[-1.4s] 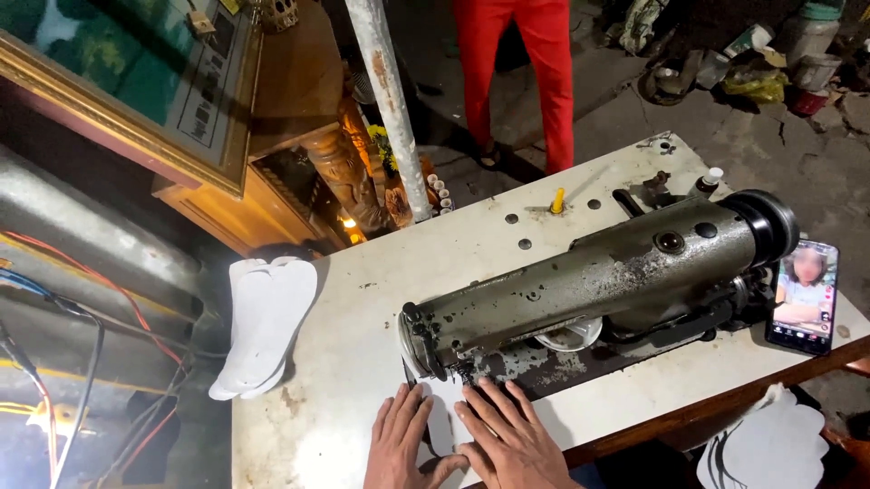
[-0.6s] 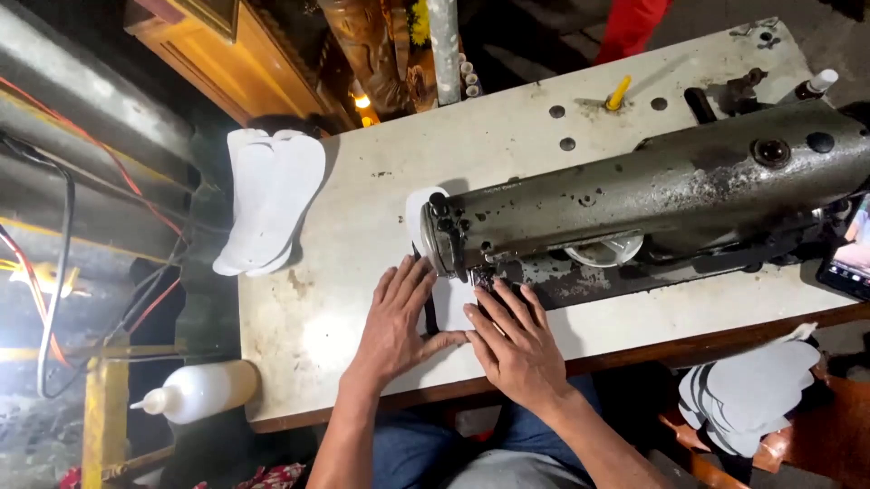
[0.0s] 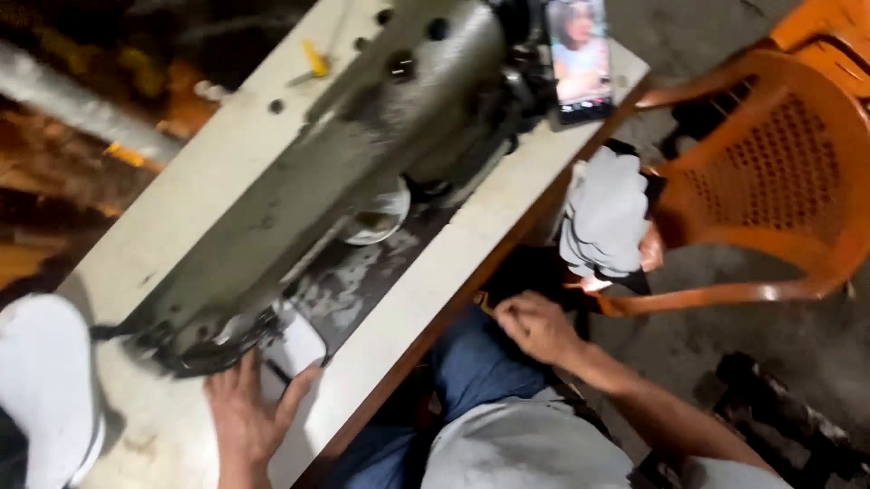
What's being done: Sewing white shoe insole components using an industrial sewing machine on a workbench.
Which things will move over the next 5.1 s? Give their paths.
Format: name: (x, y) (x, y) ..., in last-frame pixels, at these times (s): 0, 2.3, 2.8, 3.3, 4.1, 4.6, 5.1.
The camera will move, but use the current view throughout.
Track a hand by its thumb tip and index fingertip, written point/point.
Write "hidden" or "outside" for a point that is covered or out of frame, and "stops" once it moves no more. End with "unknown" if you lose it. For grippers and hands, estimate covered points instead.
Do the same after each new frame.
white shoe insole: (279, 342) (213, 407) (257, 406) (279, 412) (282, 394) (280, 384) (268, 381)
white shoe insole: hidden (597, 209) (579, 218) (554, 231) (421, 338) (401, 345) (355, 371)
left hand: (316, 378)/(253, 330) (293, 390)/(244, 370) (338, 421)/(296, 409) (390, 436)/(344, 405) (361, 439)/(323, 425) (357, 427)/(309, 414) (344, 427)/(297, 412)
right hand: (502, 315)/(502, 318) (559, 142)/(603, 177) unknown

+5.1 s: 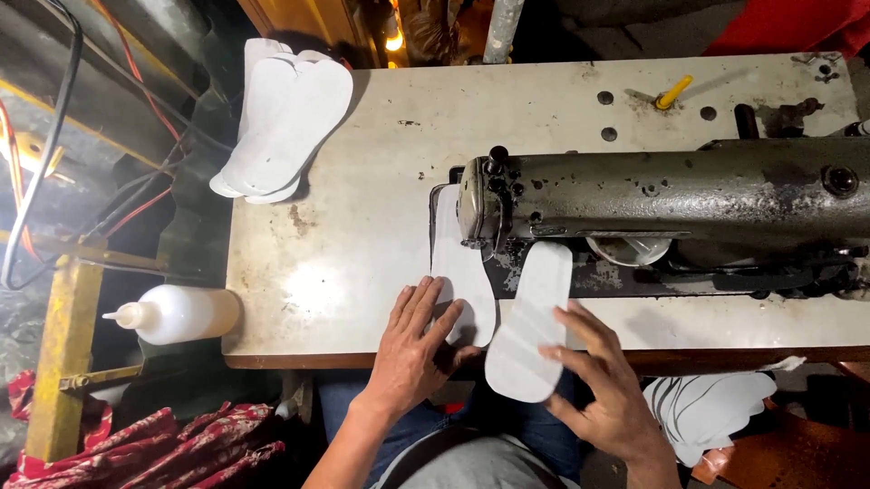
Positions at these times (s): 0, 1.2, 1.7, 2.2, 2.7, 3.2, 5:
white shoe insole: (461, 265) (454, 244) (454, 231) (451, 222) (450, 213) (449, 202) (446, 170)
white shoe insole: (531, 322) (532, 349) (525, 381) (513, 389) (497, 389) (487, 384) (483, 344)
left hand: (476, 349)/(461, 305) (465, 326)/(454, 289) (460, 313)/(451, 279) (458, 302)/(448, 270) (455, 293)/(447, 262) (451, 281)/(446, 255) (464, 272)/(459, 249)
right hand: (542, 394)/(540, 349) (543, 339)/(526, 312) (526, 367)/(511, 339) (515, 368)/(495, 347) (498, 362)/(481, 346) (491, 357)/(475, 338) unknown

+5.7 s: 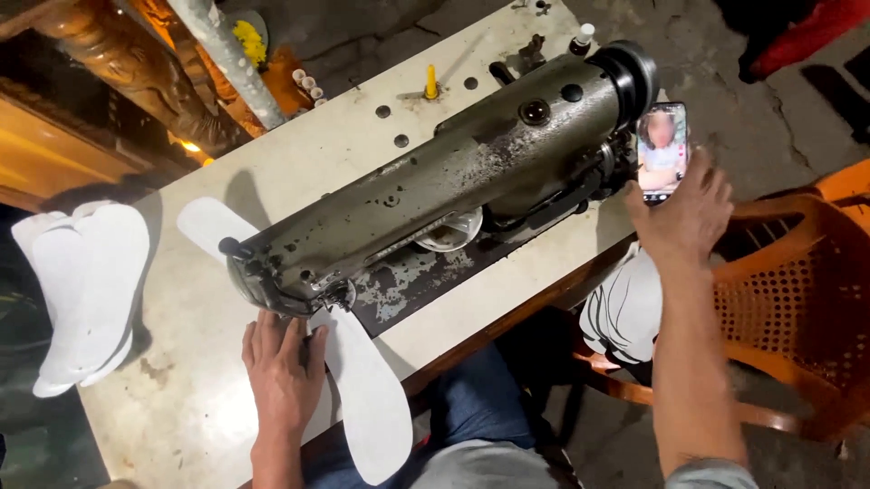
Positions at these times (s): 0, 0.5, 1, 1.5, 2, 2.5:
white shoe insole: (238, 258) (235, 264) (226, 253) (202, 291) (74, 271) (76, 281)
white shoe insole: (364, 391) (364, 391) (360, 381) (338, 371) (339, 362) (337, 353)
smartphone: (662, 152) (658, 165) (543, 221) stops
left hand: (321, 332)/(306, 318) (317, 331)/(301, 325) (305, 322)/(291, 296) (266, 348)/(246, 341) (88, 356)/(90, 327) (303, 397)/(274, 357)
right hand: (628, 185)/(701, 152) (615, 218)/(679, 177) (421, 392)/(366, 377) (393, 364)/(334, 373) (373, 375)/(344, 366) (380, 366)/(343, 350)

